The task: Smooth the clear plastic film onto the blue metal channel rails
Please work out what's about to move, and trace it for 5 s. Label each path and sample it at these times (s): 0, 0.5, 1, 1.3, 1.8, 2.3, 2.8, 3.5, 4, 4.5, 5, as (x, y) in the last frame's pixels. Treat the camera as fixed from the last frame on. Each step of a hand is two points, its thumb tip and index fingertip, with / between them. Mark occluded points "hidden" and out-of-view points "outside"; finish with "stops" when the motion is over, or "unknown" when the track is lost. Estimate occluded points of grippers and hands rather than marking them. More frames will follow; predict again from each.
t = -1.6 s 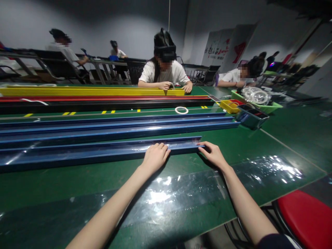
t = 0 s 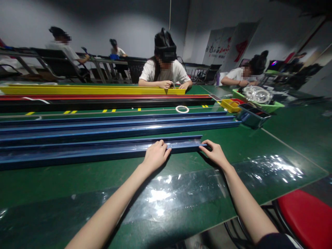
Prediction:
blue metal channel rail lined with clear film: (78, 152) (77, 153) (75, 154) (71, 153) (49, 157) (27, 159) (57, 154) (64, 153) (65, 154) (80, 150) (83, 151)
left hand: (171, 149)/(166, 150) (170, 148)/(166, 150) (170, 149)/(165, 151) (170, 149)/(165, 151) (170, 150)/(167, 151) (158, 151)/(159, 145) (148, 152)/(143, 150) (149, 152)/(142, 152) (149, 151)/(142, 152) (147, 151)/(143, 148) (149, 151)/(142, 151)
right hand: (200, 147)/(201, 146) (200, 147)/(201, 147) (200, 147)/(201, 148) (200, 147)/(201, 148) (193, 146)/(192, 143) (174, 148)/(171, 149) (191, 144)/(189, 146) (192, 144)/(191, 145) (192, 144)/(191, 145) (203, 142)/(201, 143) (192, 144)/(194, 142)

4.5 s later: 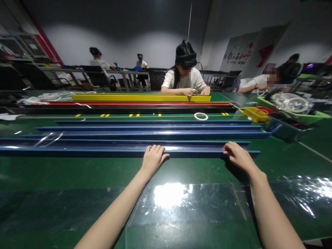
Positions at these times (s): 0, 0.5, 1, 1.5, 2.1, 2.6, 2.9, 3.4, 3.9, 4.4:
left hand: (169, 155)/(165, 152) (170, 154)/(164, 154) (170, 154)/(162, 154) (170, 154)/(162, 154) (170, 154)/(162, 153) (170, 154)/(161, 153) (169, 154)/(159, 153) (170, 154)/(161, 153) (168, 154)/(161, 153) (162, 155)/(160, 151)
right hand: (226, 152)/(224, 153) (214, 152)/(216, 151) (201, 153)/(200, 153) (201, 153)/(200, 154) (201, 153)/(199, 153) (201, 153)/(197, 153) (201, 153)/(195, 152) (201, 154)/(195, 152) (201, 154)/(195, 152) (181, 152)/(180, 153)

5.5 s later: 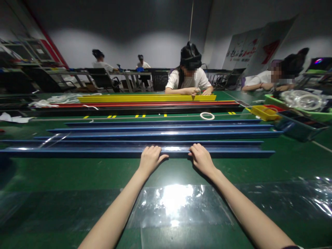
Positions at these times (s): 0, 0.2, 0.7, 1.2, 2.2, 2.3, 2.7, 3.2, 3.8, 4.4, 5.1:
blue metal channel rail lined with clear film: (127, 149) (127, 150) (141, 150) (143, 150) (148, 150) (149, 150) (149, 150) (150, 150) (166, 150) stops
right hand: (191, 152)/(190, 154) (191, 153)/(190, 154) (208, 152)/(207, 153) (208, 152)/(207, 153) (208, 152)/(207, 153) (208, 152)/(207, 153) (198, 153)/(200, 151) (189, 153)/(188, 153) (209, 153)/(208, 152) (209, 153)/(208, 152) (206, 153)/(204, 151)

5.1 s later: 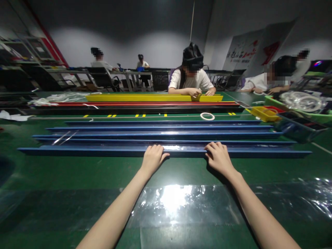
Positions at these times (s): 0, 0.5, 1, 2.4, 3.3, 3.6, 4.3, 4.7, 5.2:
blue metal channel rail lined with clear film: (165, 149) (168, 150) (185, 150) (186, 150) (205, 149) stops
right hand: (207, 153)/(204, 151) (189, 153)/(189, 153) (208, 153)/(208, 153) (190, 155)/(188, 150) (208, 153)/(206, 153) stops

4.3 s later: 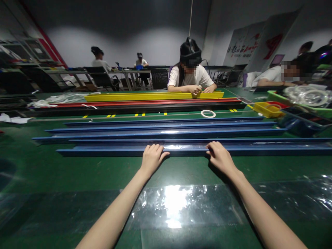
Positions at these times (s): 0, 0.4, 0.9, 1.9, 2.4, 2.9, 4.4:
blue metal channel rail lined with clear film: (204, 148) (204, 148) (205, 148) (207, 149) (206, 148) (212, 149) (222, 149)
right hand: (210, 152)/(207, 151) (210, 151)/(207, 151) (210, 152)/(207, 151) (193, 152)/(193, 148) (185, 150)/(185, 151) (193, 151)/(190, 152) (206, 151)/(204, 152)

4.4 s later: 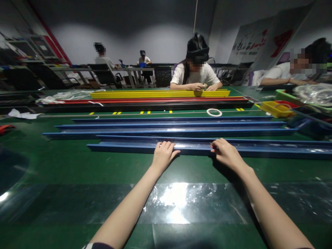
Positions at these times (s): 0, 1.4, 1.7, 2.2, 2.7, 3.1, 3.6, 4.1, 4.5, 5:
blue metal channel rail lined with clear film: (232, 148) (237, 147) (237, 147) (237, 148) (238, 148) (249, 148) (253, 148) stops
right hand: (215, 150)/(213, 150) (204, 150)/(204, 150) (204, 150)/(205, 150) (204, 150)/(204, 150) (205, 150)/(205, 150) (213, 150)/(212, 150) (217, 150)/(216, 150) (217, 150)/(216, 150) (203, 152)/(205, 150) (202, 150)/(201, 150)

